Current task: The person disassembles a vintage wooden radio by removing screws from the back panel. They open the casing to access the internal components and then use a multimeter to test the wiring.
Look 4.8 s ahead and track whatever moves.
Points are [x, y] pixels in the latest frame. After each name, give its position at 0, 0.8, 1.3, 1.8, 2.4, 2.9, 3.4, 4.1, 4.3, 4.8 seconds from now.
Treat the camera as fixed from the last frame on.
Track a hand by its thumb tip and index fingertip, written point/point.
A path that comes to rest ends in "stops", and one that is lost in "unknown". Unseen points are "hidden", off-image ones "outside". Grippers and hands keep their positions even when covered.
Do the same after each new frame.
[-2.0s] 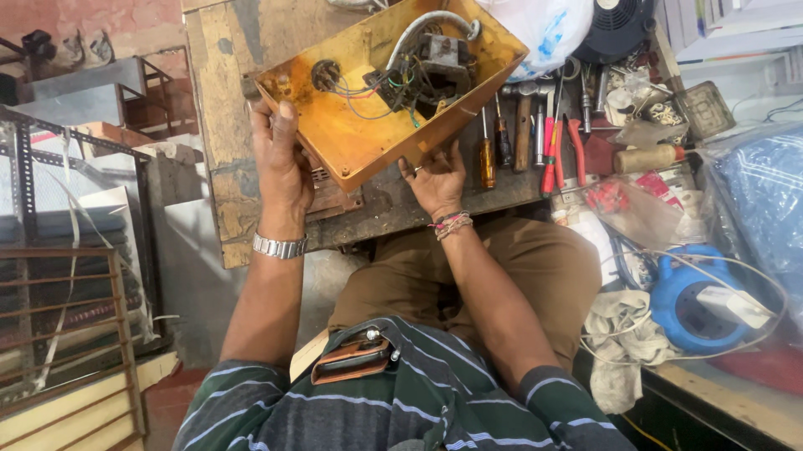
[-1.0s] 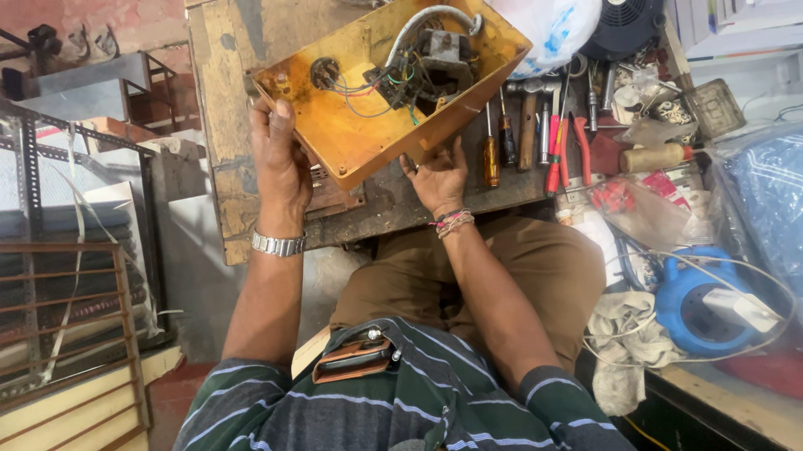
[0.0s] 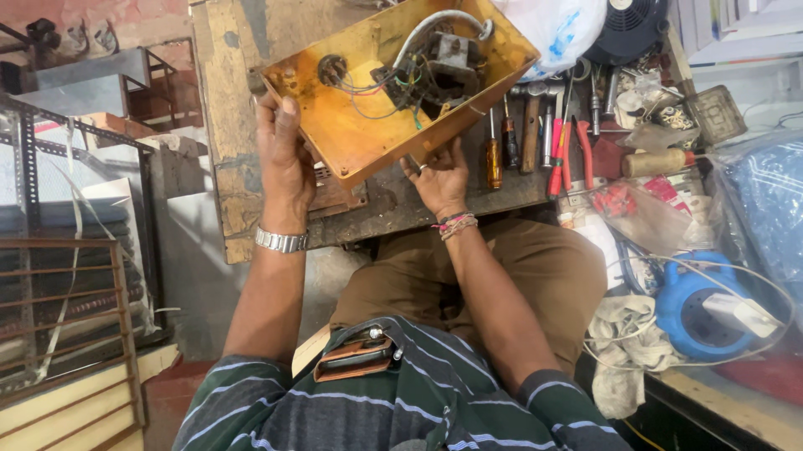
yellow open casing with motor and wires: [394, 85] [394, 84] [398, 85] [389, 85] [391, 85] [394, 84] [413, 84] [391, 106] [381, 123] [372, 102]
left hand: [286, 104]/[286, 87] [288, 106]/[284, 82] [295, 105]/[288, 81] [277, 103]/[281, 87] [280, 109]/[278, 83] [288, 105]/[285, 83] [327, 106]/[311, 82] [289, 135]/[285, 98] [275, 156]/[285, 117] [241, 89]/[249, 85]
right hand: [460, 142]/[433, 135] [465, 146]/[434, 137] [460, 142]/[434, 137] [453, 143]/[434, 135] [447, 145]/[435, 138] [444, 144]/[445, 139] [473, 146]/[486, 128] [513, 124]/[539, 100] [533, 84]/[553, 59] [472, 130]/[492, 99]

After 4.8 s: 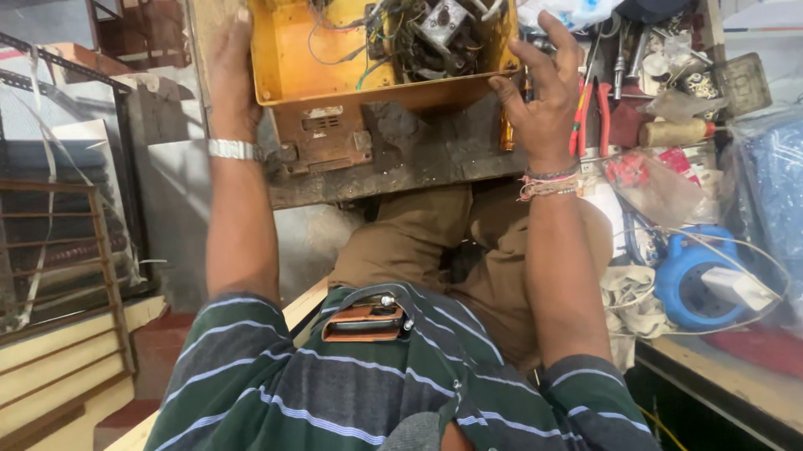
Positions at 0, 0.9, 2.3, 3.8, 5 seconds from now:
yellow open casing with motor and wires: [383, 44] [328, 43] [400, 102] [377, 114] [377, 114]
left hand: [241, 22]/[250, 20] outside [356, 166]/[318, 161] [382, 101]/[360, 93] [318, 58]/[314, 46]
right hand: [488, 80]/[513, 45] [418, 103]/[411, 58] [552, 71]/[581, 37] [538, 87]/[546, 71] [537, 86]/[543, 69]

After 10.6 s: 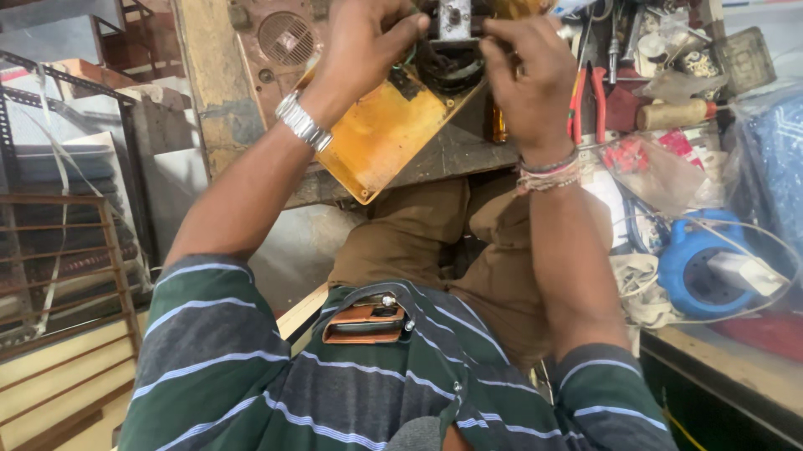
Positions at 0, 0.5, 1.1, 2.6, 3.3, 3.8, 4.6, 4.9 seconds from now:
small strip of green tape: hidden [430, 38] [431, 24] [437, 29] [427, 43] [431, 36] [425, 47] [422, 52]
left hand: [424, 20]/[413, 32] [425, 8]/[423, 30] [412, 8]/[420, 22] [429, 37]/[437, 14] [422, 18]/[423, 42] [435, 46]/[435, 40] [431, 32]/[415, 50] [421, 33]/[415, 53]
right hand: [488, 46]/[493, 30] [438, 60]/[447, 45] [438, 56]/[445, 49] [438, 55]/[445, 52] [437, 57]/[446, 55] [435, 53]/[448, 56] [431, 66]/[442, 52] [429, 64]/[435, 55]

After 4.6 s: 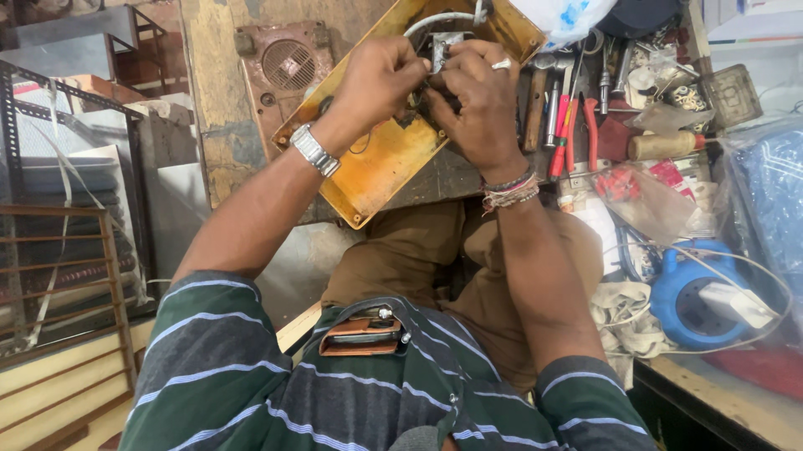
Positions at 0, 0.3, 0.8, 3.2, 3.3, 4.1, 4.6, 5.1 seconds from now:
small strip of green tape: [421, 78] [418, 83] [431, 70] hidden hidden [282, 50] stops
left hand: [427, 63]/[412, 80] [418, 64]/[412, 82] [429, 80]/[439, 60] unknown
right hand: [427, 96]/[437, 83] [425, 94]/[431, 87] [438, 84]/[446, 74] [440, 84]/[449, 76] [447, 79]/[452, 73] [449, 76]/[456, 71] [455, 72]/[460, 66] [454, 71]/[459, 64]

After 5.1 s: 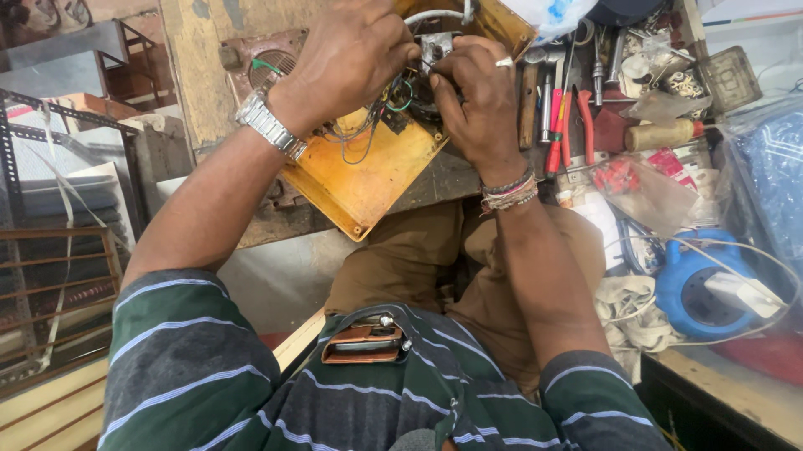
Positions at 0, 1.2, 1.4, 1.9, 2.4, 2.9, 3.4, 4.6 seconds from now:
left hand: [409, 52]/[390, 51] [429, 77]/[426, 67] [399, 58]/[397, 52] [397, 128]/[394, 119] [422, 191]/[427, 176] [428, 191]/[431, 167] [296, 101]/[278, 86] [352, 162]/[330, 126]
right hand: [435, 76]/[439, 69] [441, 66]/[446, 62] [459, 60]/[463, 56] [473, 63]/[479, 53] [473, 86]/[484, 75] [570, 39]/[567, 40] [559, 42]/[587, 36] [562, 371]/[567, 373]

